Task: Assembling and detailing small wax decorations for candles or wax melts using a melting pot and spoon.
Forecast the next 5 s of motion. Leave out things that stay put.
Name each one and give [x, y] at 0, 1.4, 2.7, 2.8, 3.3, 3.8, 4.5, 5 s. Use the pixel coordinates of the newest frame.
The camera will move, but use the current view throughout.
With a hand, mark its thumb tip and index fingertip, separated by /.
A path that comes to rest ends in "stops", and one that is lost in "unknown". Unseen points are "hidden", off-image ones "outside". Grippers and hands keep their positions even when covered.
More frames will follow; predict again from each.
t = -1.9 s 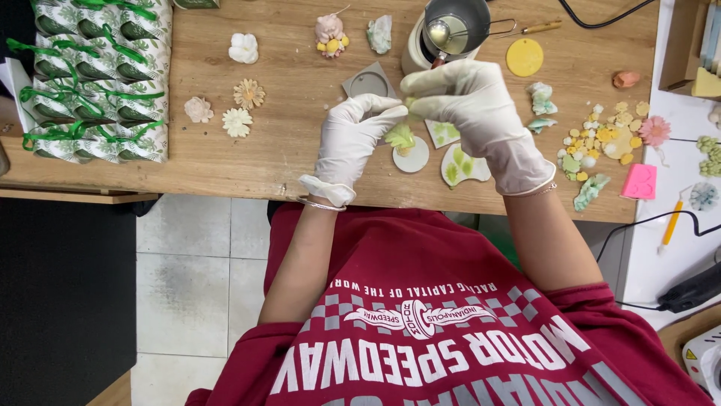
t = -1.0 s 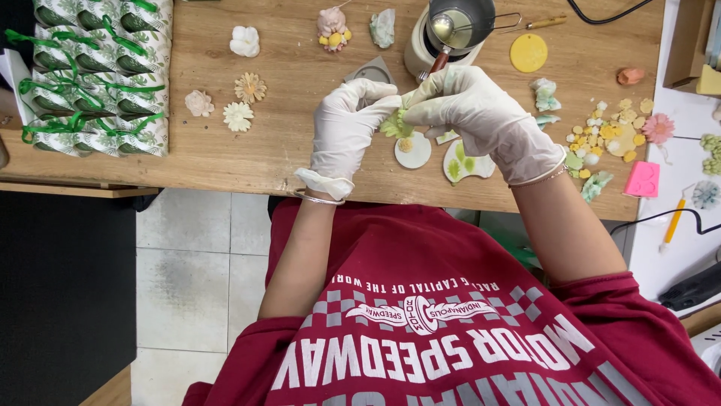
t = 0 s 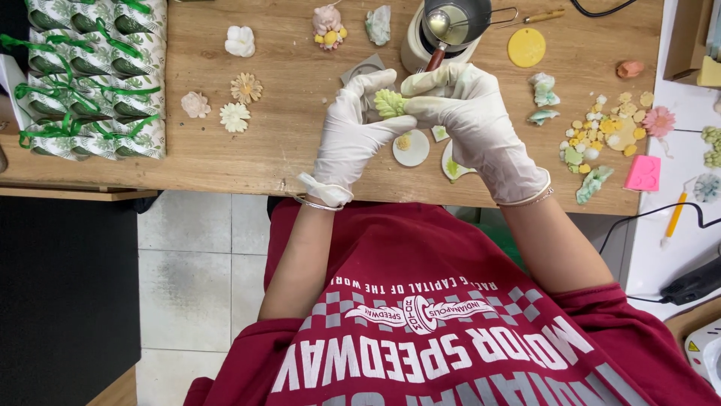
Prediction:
light green wax leaf cluster: [390, 104] [411, 98] [435, 105] [453, 97] [441, 123] [434, 123] [432, 143] [431, 130]
left hand: [413, 122]/[393, 75] [416, 148]/[403, 98] [439, 138]/[434, 134] [428, 133]/[424, 117] [386, 152]/[377, 154] [399, 130]/[390, 118] [427, 136]/[430, 138] [435, 142]/[430, 118]
right hand: [410, 108]/[416, 87] [432, 97]/[437, 89] [454, 106]/[458, 89] [468, 97]/[467, 81] [445, 124]/[444, 119] [436, 124]/[438, 113] [464, 137]/[462, 132] [437, 147]/[439, 133]

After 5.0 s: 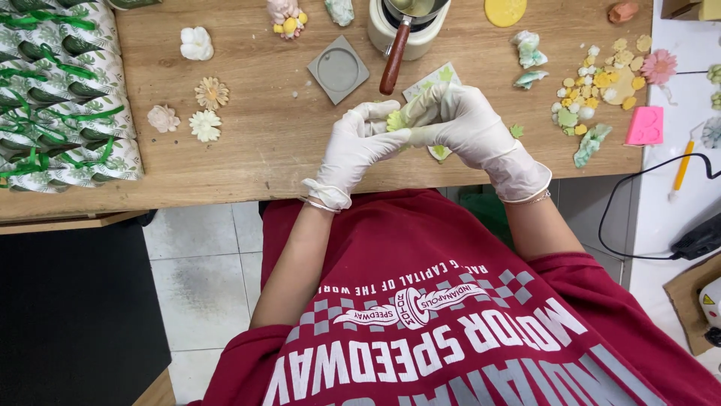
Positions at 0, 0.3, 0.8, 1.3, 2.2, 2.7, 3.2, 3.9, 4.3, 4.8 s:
light green wax leaf cluster: [397, 120] [387, 117] [367, 118] [343, 123] [321, 127] [318, 132] [338, 135] [354, 137] stops
metal spoon with wire and wooden handle: [403, 3] [403, 3] outside outside outside outside outside outside stops
left hand: [402, 133]/[396, 105] [393, 130]/[384, 87] [372, 121]/[374, 103] [349, 121]/[353, 109] [330, 125]/[332, 118] [325, 128]/[325, 122] [337, 124]/[342, 121] [352, 129]/[355, 125] [353, 128]/[357, 126] [346, 126]/[353, 124]
right hand: [403, 139]/[405, 123] [417, 96]/[412, 94] outside outside [398, 47]/[397, 52] [394, 52]/[385, 54] outside outside outside outside

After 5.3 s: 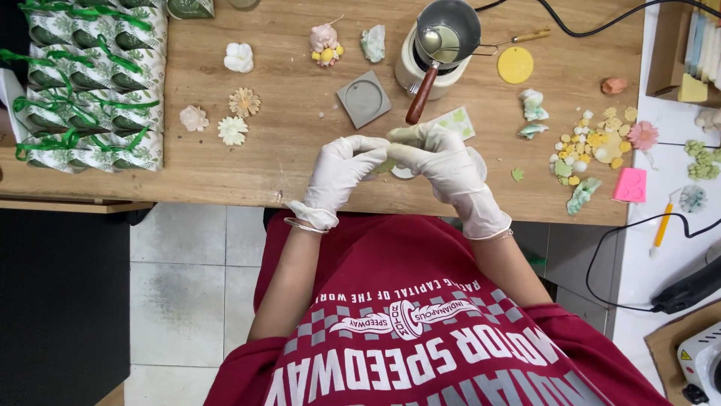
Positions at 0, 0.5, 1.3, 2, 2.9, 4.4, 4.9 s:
light green wax leaf cluster: [385, 164] [390, 163] [398, 159] [386, 184] [404, 157] [380, 111] [391, 92]
metal spoon with wire and wooden handle: [484, 45] [484, 45] [484, 45] [484, 45] [484, 45] [492, 28] [465, 67]
small green wax leaf piece: hidden [428, 165] [405, 157] [435, 198] [459, 101] hidden hidden
left hand: [383, 152]/[385, 147] [383, 161]/[389, 144] [391, 170]/[395, 156] [411, 192]/[417, 181] [407, 164]/[409, 161] [368, 100]/[380, 102] [382, 79]/[390, 79]
right hand: [393, 150]/[392, 138] [437, 161]/[420, 148] [411, 164]/[408, 154] [437, 209]/[428, 214] [468, 104]/[460, 102] [513, 10]/[502, 12] [488, 54]/[475, 47]

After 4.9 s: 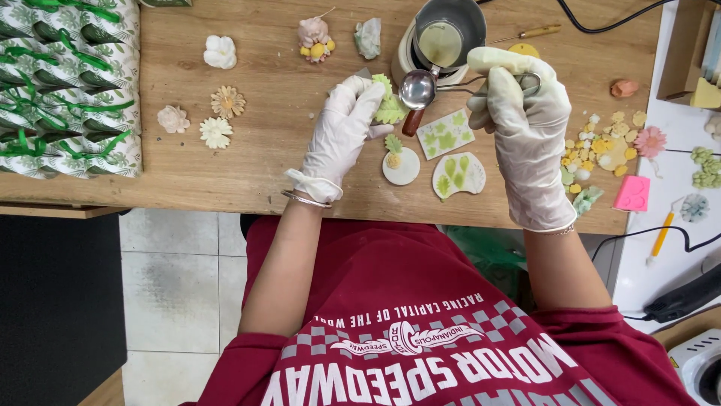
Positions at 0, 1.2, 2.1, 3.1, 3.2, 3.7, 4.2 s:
light green wax leaf cluster: [388, 101] [393, 95] [410, 110] [405, 112] [401, 109] [383, 95] [387, 97]
metal spoon with wire and wooden handle: [471, 85] [515, 42] [496, 37] stops
left hand: [378, 89]/[387, 86] [383, 81]/[392, 87] [400, 103]/[405, 94] [396, 101]/[394, 75] [399, 97]/[394, 73] [406, 108]/[394, 69] [404, 109]/[394, 71]
right hand: [498, 70]/[482, 60] [544, 27]/[529, 23] [425, 82]/[424, 81] [408, 99]/[415, 94] [407, 100]/[411, 90] [404, 90]/[403, 85] [427, 89]/[409, 91]

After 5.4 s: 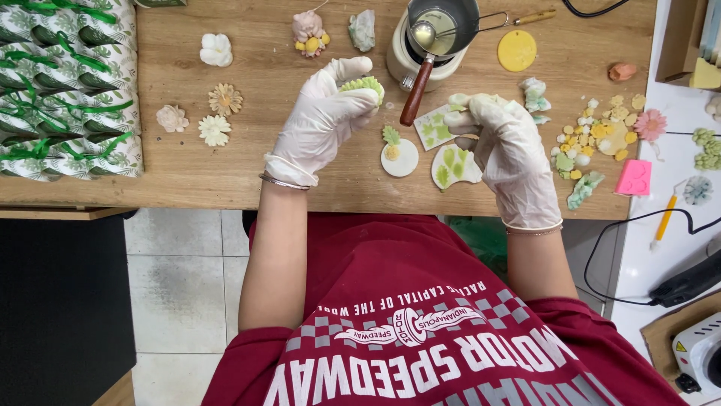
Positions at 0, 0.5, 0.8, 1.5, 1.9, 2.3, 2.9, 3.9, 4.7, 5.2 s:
light green wax leaf cluster: [363, 87] [340, 93] [333, 98] [344, 99] [376, 129] [401, 161] [402, 155] [433, 177] [452, 176] [455, 163]
left hand: [369, 95]/[366, 66] [348, 101]/[339, 74] [343, 105]/[333, 81] [350, 105]/[345, 82] [393, 142]/[383, 110] [411, 181]/[413, 146] [411, 171]/[416, 144] [441, 202]/[445, 161] [443, 167]/[441, 145] [452, 179]/[447, 184]
right hand: [485, 101]/[463, 102] [468, 132]/[458, 135] [463, 155]/[453, 158] [482, 181]/[468, 184] [469, 169]/[454, 169] [456, 150]/[444, 147] [506, 169]/[491, 172] [439, 189]/[440, 178] [466, 160]/[460, 157] [471, 154]/[472, 146]

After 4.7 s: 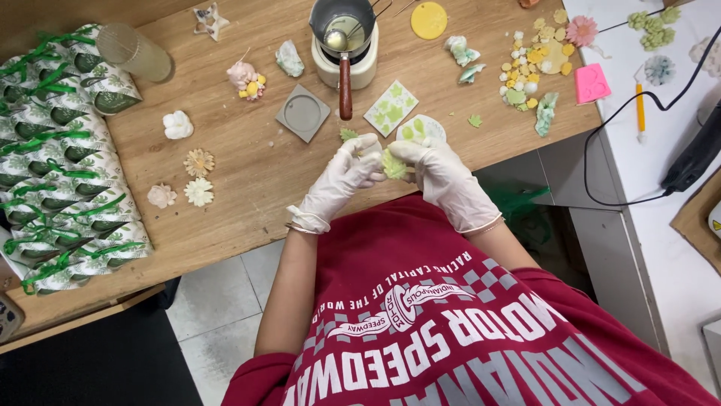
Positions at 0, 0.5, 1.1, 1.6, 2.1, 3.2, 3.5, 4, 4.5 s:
light green wax leaf cluster: [393, 164] [388, 152] [398, 149] [374, 138] [380, 152] [382, 153] [383, 154] [383, 154] [376, 148]
left hand: [375, 160]/[373, 140] [391, 167]/[391, 173] [387, 183]/[375, 169] [328, 205]/[326, 203] [355, 194]/[343, 163] [368, 190]/[369, 154] [366, 191]/[368, 154] [368, 182]/[359, 164] [382, 156]/[390, 164]
right hand: [399, 145]/[395, 144] [397, 138]/[398, 131] [406, 143]/[405, 141] [375, 137]/[378, 135] [384, 143]/[382, 149] [396, 150]/[389, 154] [396, 153]/[390, 156] [394, 152]/[390, 155] [389, 152]/[385, 156]

